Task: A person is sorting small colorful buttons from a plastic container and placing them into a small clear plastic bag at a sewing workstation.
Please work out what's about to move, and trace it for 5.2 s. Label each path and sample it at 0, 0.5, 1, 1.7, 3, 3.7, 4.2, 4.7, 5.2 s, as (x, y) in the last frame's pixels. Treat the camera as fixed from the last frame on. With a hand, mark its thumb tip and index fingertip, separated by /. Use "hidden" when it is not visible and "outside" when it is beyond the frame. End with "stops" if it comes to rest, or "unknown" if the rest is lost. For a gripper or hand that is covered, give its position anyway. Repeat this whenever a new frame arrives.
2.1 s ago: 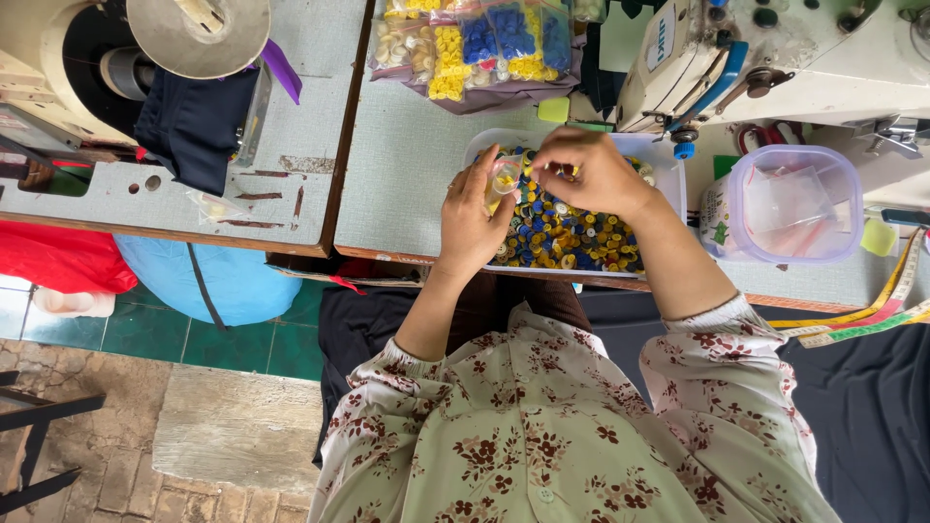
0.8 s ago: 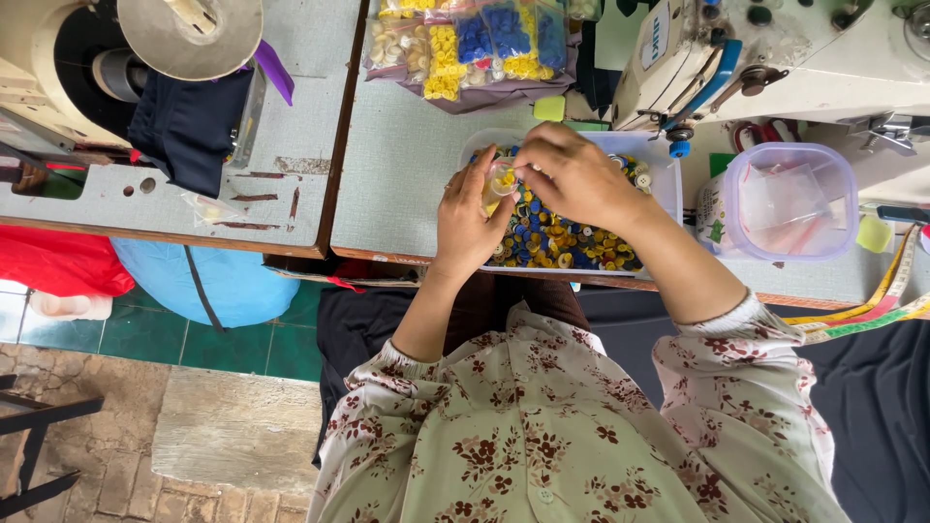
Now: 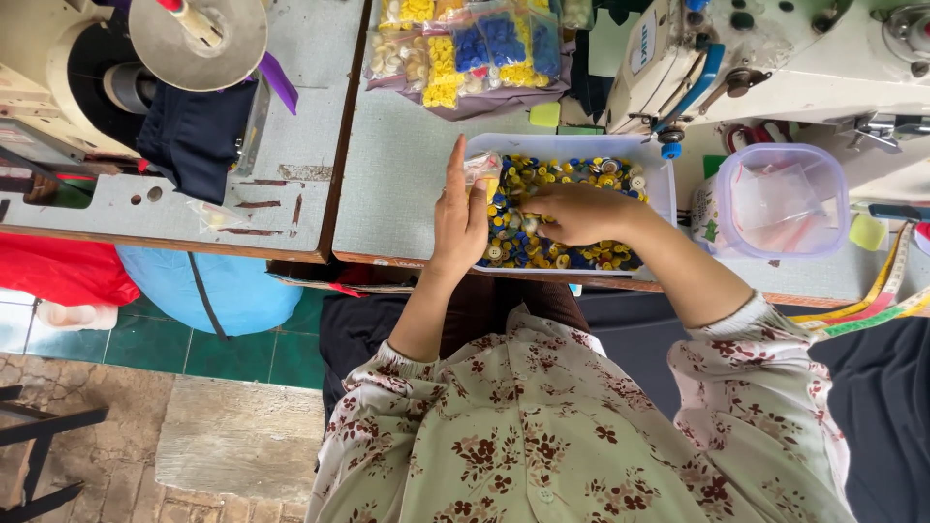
small clear zip bag of yellow buttons: (485, 176) (504, 194) (514, 201) (519, 200) (510, 184) (522, 80) (501, 14) (510, 6) (510, 6)
left hand: (480, 185)/(462, 139) (507, 193)/(475, 132) (523, 211)/(514, 181) (506, 186)/(498, 185) (523, 203)/(503, 167) (492, 193)/(476, 164) (481, 194)/(481, 168) (477, 198)/(483, 165) (478, 198)/(492, 170)
right hand: (538, 226)/(521, 204) (517, 183)/(520, 174) (535, 187)/(518, 159) (532, 188)/(539, 183) (521, 217)/(519, 200) (537, 119)/(536, 101) (503, 38)/(518, 19) (491, 85)/(494, 18) (564, 220)/(551, 209)

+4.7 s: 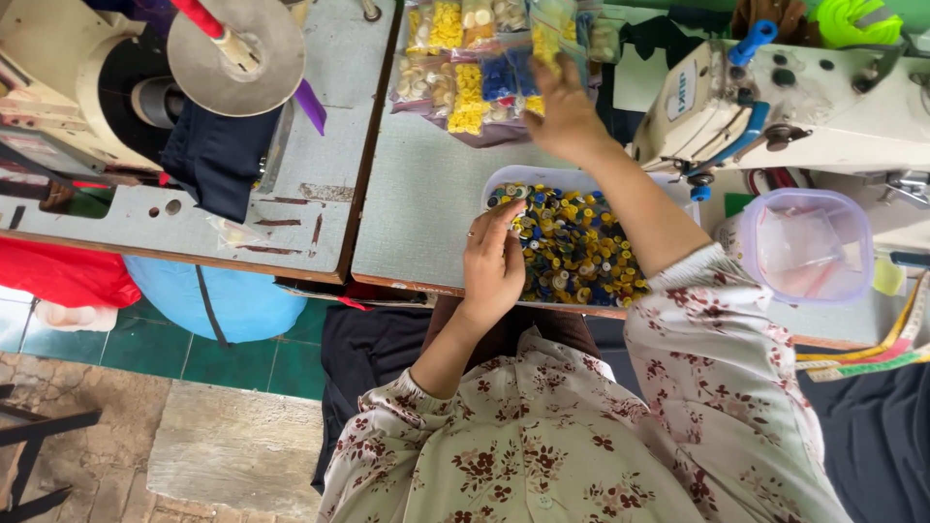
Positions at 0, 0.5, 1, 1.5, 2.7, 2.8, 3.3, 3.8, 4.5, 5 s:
small clear zip bag: hidden hidden hidden hidden (549, 232) (548, 230) (537, 230) (524, 208) stops
left hand: (510, 232)/(521, 203) (511, 233)/(529, 208) (521, 233)/(532, 217) (526, 233)/(534, 218) (562, 246)/(556, 196) (557, 242)/(553, 192) (560, 247)/(555, 197) (543, 221)/(527, 182) stops
right hand: (526, 119)/(533, 54) (598, 260)/(585, 248) (770, 256)/(759, 218) (766, 241)/(748, 225) (574, 226)/(549, 238) (569, 231)/(547, 244) (545, 235)/(546, 236) (568, 238)/(559, 245) (572, 266)/(536, 242) (565, 222)/(554, 221)

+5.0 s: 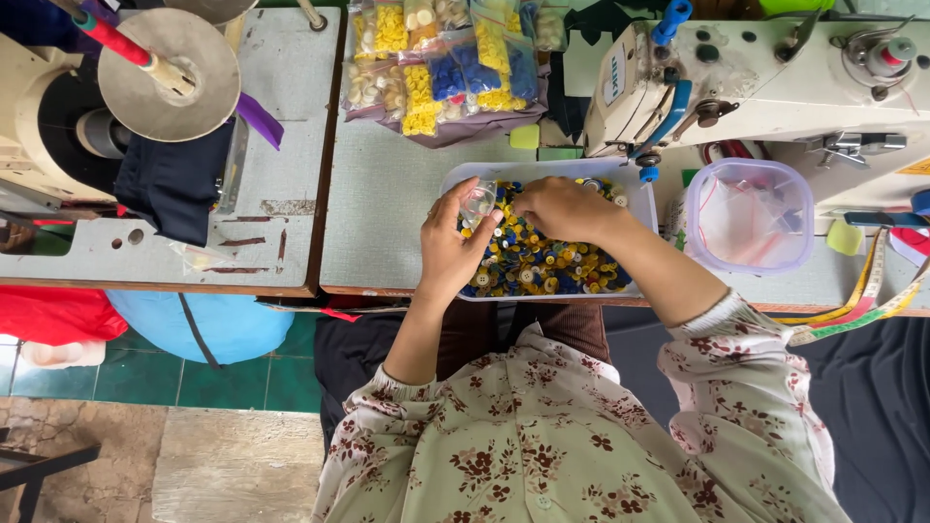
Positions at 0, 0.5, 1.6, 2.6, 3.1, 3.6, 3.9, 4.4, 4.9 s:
right hand: (527, 213)/(517, 214) (526, 208)/(523, 208) (535, 210)/(529, 216) (545, 209)/(543, 203) (500, 196)/(495, 201) (555, 202)/(551, 208) (560, 208)/(554, 202) (505, 199)/(503, 198) (554, 205)/(550, 207)

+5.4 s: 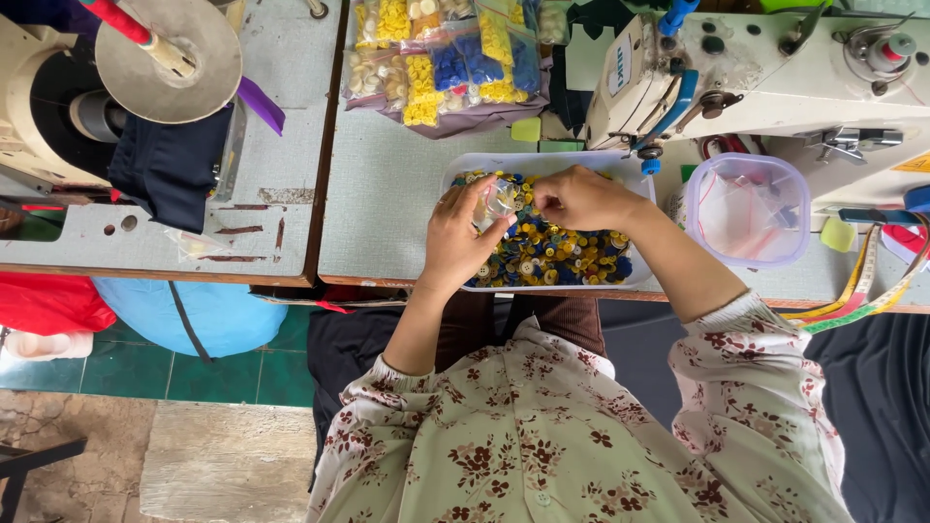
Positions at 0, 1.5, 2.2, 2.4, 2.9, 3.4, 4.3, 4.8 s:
right hand: (544, 212)/(545, 214) (537, 218)/(532, 216) (531, 219)/(532, 220) (533, 227)/(528, 218) (521, 185)/(517, 188) (503, 206)/(490, 208) (543, 194)/(530, 187) (553, 197)/(533, 192)

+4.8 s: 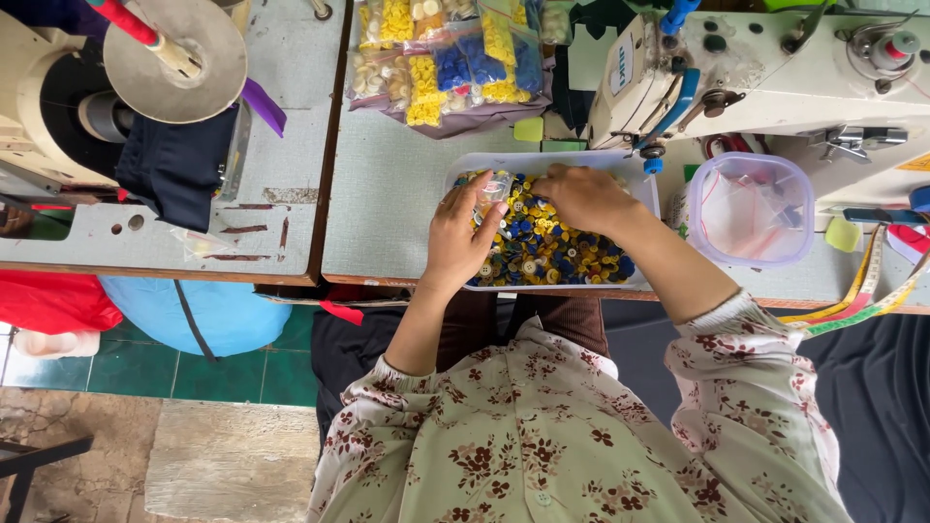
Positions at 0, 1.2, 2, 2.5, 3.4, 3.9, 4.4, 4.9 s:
right hand: (555, 197)/(535, 191) (562, 199)/(564, 197) (554, 206)/(554, 207) (554, 194)/(545, 196) (539, 209)/(537, 210) (522, 170)/(509, 170) (527, 204)/(523, 205) (532, 177)/(519, 171)

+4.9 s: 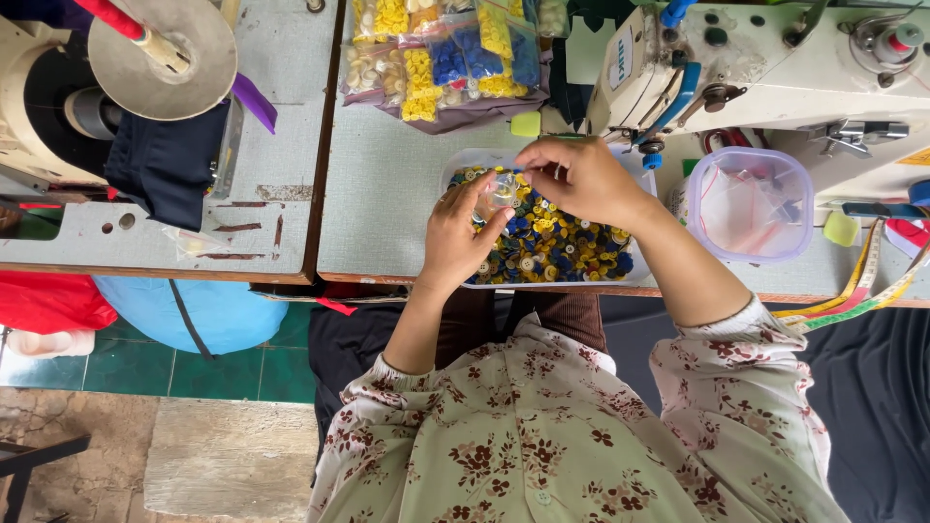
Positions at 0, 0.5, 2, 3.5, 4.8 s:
right hand: (531, 173)/(518, 167) (536, 209)/(530, 211) (533, 172)/(521, 175) (558, 241)/(546, 247) (534, 246)/(516, 234)

